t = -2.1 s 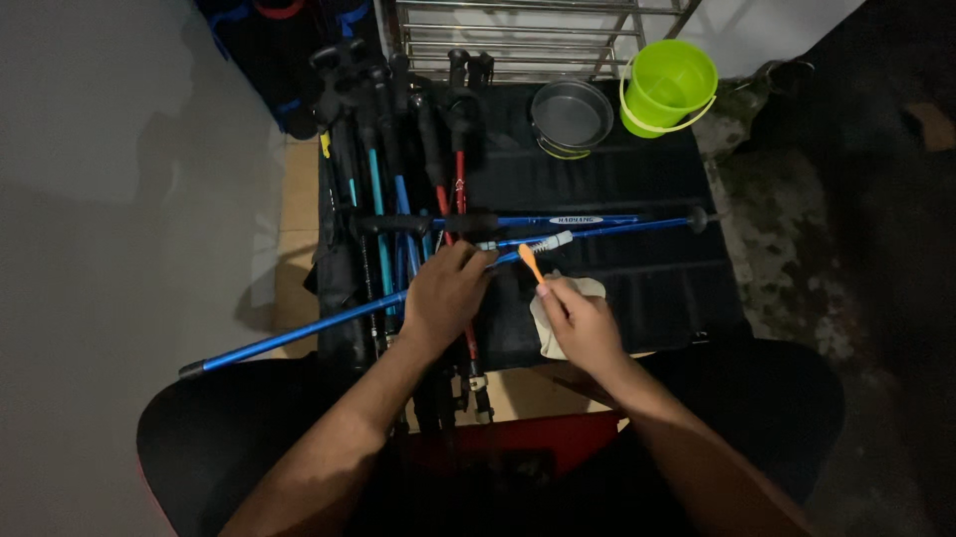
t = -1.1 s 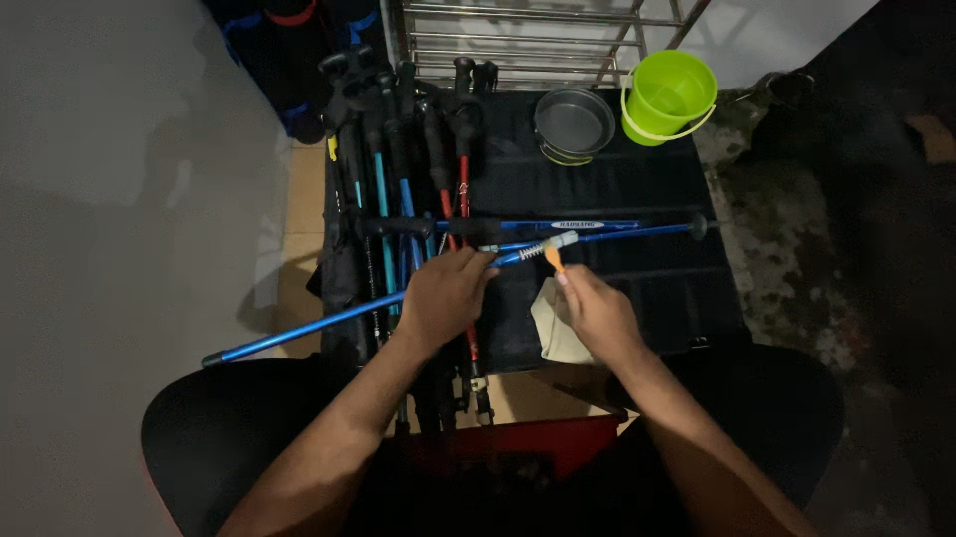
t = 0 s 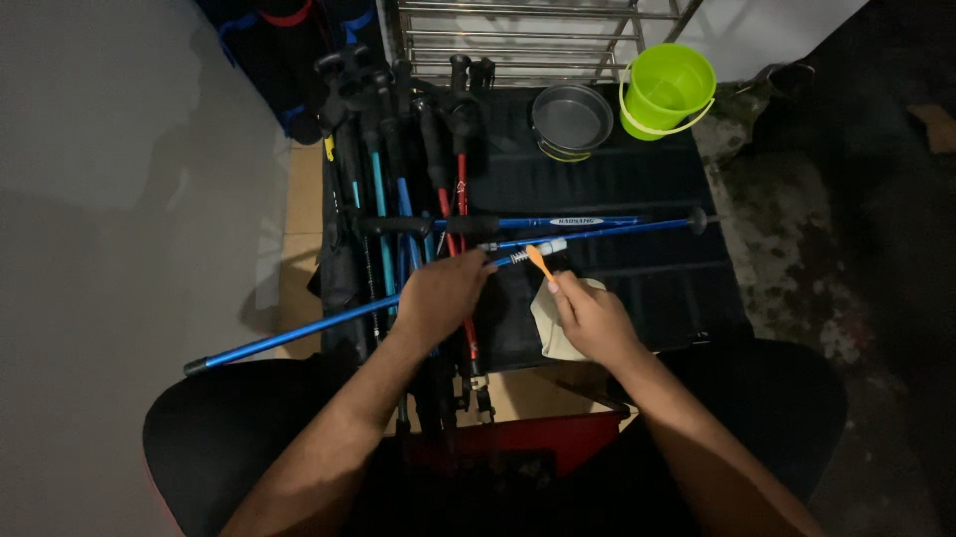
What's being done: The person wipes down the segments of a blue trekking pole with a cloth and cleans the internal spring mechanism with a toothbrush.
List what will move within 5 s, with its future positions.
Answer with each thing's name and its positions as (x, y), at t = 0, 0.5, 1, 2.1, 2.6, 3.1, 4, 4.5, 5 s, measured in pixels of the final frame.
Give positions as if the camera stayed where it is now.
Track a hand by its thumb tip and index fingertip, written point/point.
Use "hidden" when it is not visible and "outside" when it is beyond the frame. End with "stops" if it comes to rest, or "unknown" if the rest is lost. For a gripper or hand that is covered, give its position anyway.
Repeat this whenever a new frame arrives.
orange toothbrush: (547, 274) (552, 269) (619, 206) (690, 84) (710, 112) (696, 129) (604, 319) (539, 272) (542, 270)
left hand: (487, 273)/(475, 275) (489, 272)/(488, 261) (488, 277)/(485, 261) (493, 280)/(489, 265) (491, 283)/(490, 269) (488, 283)/(479, 269) (482, 282)/(480, 265) (479, 273)/(472, 258) (489, 269)/(482, 256)
right hand: (551, 292)/(552, 296) (557, 288)/(553, 283) (620, 237)/(616, 221) (695, 85)/(698, 85) (709, 139)/(715, 126) (715, 154)/(704, 149) (635, 311)/(626, 306) (562, 300)/(553, 297) (556, 293)/(543, 294)

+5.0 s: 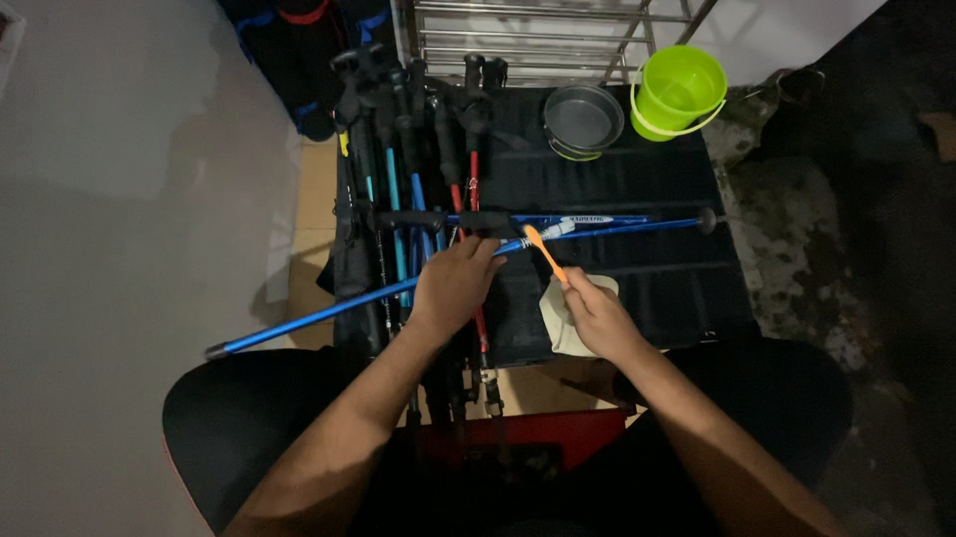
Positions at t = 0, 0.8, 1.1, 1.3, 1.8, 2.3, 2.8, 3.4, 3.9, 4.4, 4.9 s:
orange toothbrush: (553, 264) (555, 260) (559, 257) (552, 259) (558, 257) (552, 262) (550, 261) (556, 256) (561, 251) (549, 261) (596, 271)
right hand: (566, 287)/(553, 287) (569, 295)/(560, 291) (571, 291)/(562, 284) (567, 294)/(561, 288) (568, 291)/(563, 284) (563, 298)/(557, 287) (558, 300)/(549, 288) (562, 293)/(557, 285) (568, 288)/(564, 284) (560, 300)/(554, 296) (596, 297)/(600, 272)

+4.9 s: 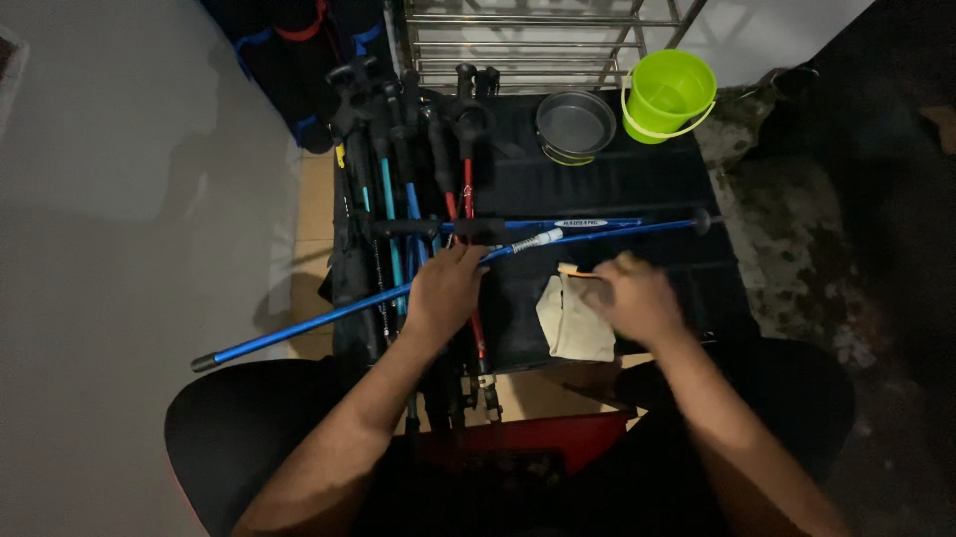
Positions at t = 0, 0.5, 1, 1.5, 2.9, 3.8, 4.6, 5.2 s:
orange toothbrush: (590, 274) (603, 277) (620, 279) (642, 283) stops
cream cloth: (574, 318) (569, 272) (575, 264) (541, 295) (543, 280) (549, 330) (549, 315) (577, 264)
blue pole segment with spring: (381, 298) (383, 304) (369, 308) (386, 300) (389, 293) (426, 281) (383, 257) (389, 299)
left hand: (482, 267)/(481, 256) (495, 276)/(492, 259) (482, 272)/(476, 263) (506, 285)/(502, 268) (502, 288)/(497, 274) (508, 300)/(499, 287) (504, 284)/(508, 278) (493, 278)/(498, 256)
right hand: (591, 300)/(596, 275) (590, 270)/(596, 277) (631, 273)/(626, 262) (529, 292)/(530, 255) (550, 286)/(534, 263) (556, 290)/(544, 277) (561, 262)/(552, 268) (585, 258)/(595, 244)

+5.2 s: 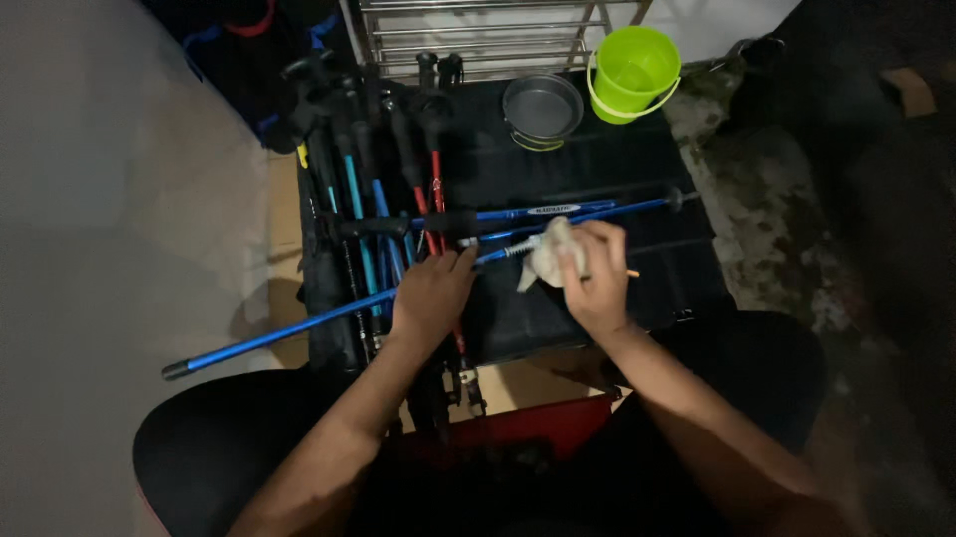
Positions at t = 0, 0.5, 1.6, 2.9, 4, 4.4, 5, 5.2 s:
cream cloth: (551, 255) (553, 306) (554, 288) (557, 299) stops
blue pole segment with spring: (364, 303) (354, 269) (370, 277) (399, 260) (401, 260) (399, 258) (379, 258) (378, 256)
left hand: (470, 274)/(473, 251) (476, 268)/(478, 263) (478, 276)/(482, 260) (460, 264)/(477, 244) (457, 267)/(469, 250) (456, 269)/(468, 247) (445, 263)/(453, 245) (440, 260)/(442, 253)
right hand: (560, 248)/(569, 233) (544, 244)/(534, 256) (541, 255)/(541, 240) (572, 251)/(573, 235) (572, 255)/(567, 249) (575, 247)/(568, 225) (565, 256)/(565, 232) (561, 261)/(565, 236)

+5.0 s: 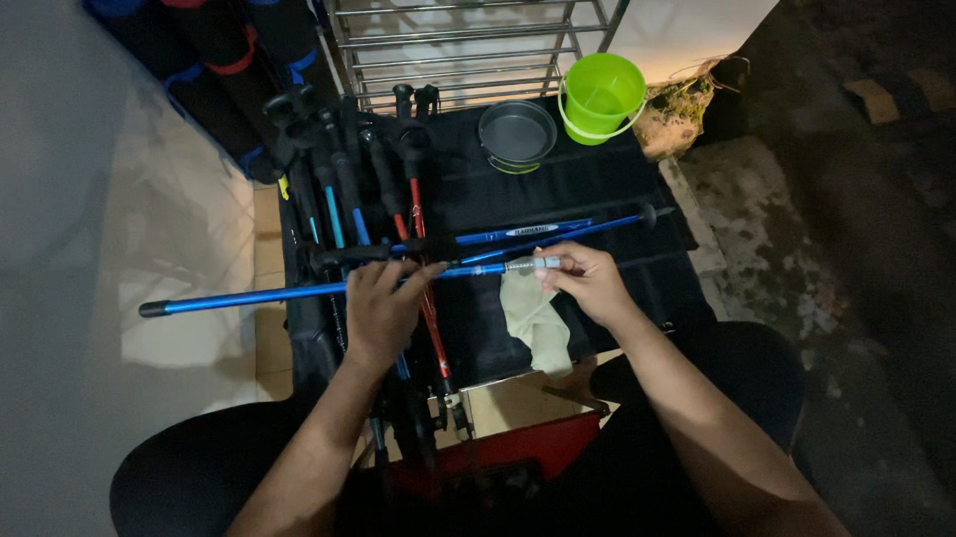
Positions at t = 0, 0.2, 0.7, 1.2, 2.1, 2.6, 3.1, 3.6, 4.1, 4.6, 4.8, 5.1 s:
blue pole segment with spring: (354, 286) (354, 284) (389, 298) (483, 279) (518, 270) (520, 246) (613, 289) (637, 272) (625, 272) (629, 263) (616, 252) (607, 247)
blue pole segment with black handle: (465, 240) (465, 240) (465, 240) (465, 240) (465, 240) (465, 240) (465, 240) (477, 243) (470, 211) (402, 273) (419, 276) (421, 280)
left hand: (421, 288)/(428, 271) (416, 285)/(417, 279) (440, 292)/(439, 273) (454, 302)/(449, 289) (393, 287)/(389, 267) (425, 295)/(417, 289) (496, 315)/(497, 304) (489, 252)/(491, 229) (466, 229)/(453, 210) (408, 288)/(405, 266) (421, 289)/(426, 263) (427, 287)/(431, 264)
right hand: (539, 276)/(537, 252) (536, 281)/(538, 256) (552, 262)/(550, 238) (549, 262)/(544, 248) (556, 275)/(538, 260) (593, 226)/(592, 231) (520, 312)/(526, 300) (545, 292)/(560, 287) (558, 279)/(581, 282) (551, 278)/(550, 265) (553, 274)/(549, 261) (546, 272)/(561, 218)

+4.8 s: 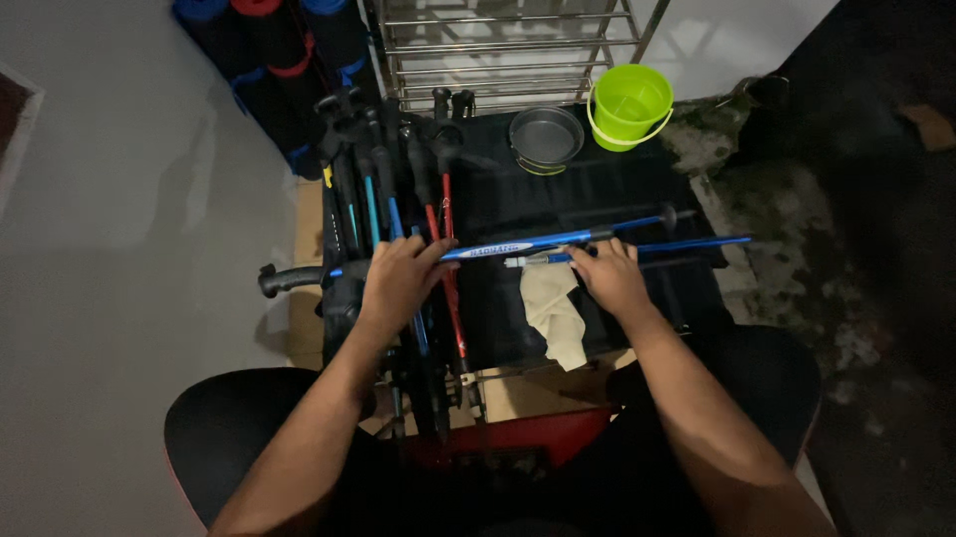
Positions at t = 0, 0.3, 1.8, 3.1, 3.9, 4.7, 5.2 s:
cream cloth: (553, 310) (553, 310) (527, 251) (555, 331) (545, 287) (520, 295) (555, 256)
blue pole segment with spring: (635, 249) (612, 234) stops
blue pole segment with black handle: (445, 255) (447, 259) (527, 274) (531, 291) (492, 274) (472, 276) (462, 273)
left hand: (446, 268)/(452, 244) (452, 267)/(457, 245) (494, 296)/(484, 274) (480, 301)/(492, 279) (458, 291)/(452, 271) (473, 286)/(461, 274) (467, 280)/(465, 271)
right hand: (572, 267)/(569, 255) (565, 263)/(582, 212) (516, 291)/(518, 257) (543, 258)/(556, 273) (545, 251)/(563, 263) (526, 273)/(535, 265) (555, 268)/(566, 244)

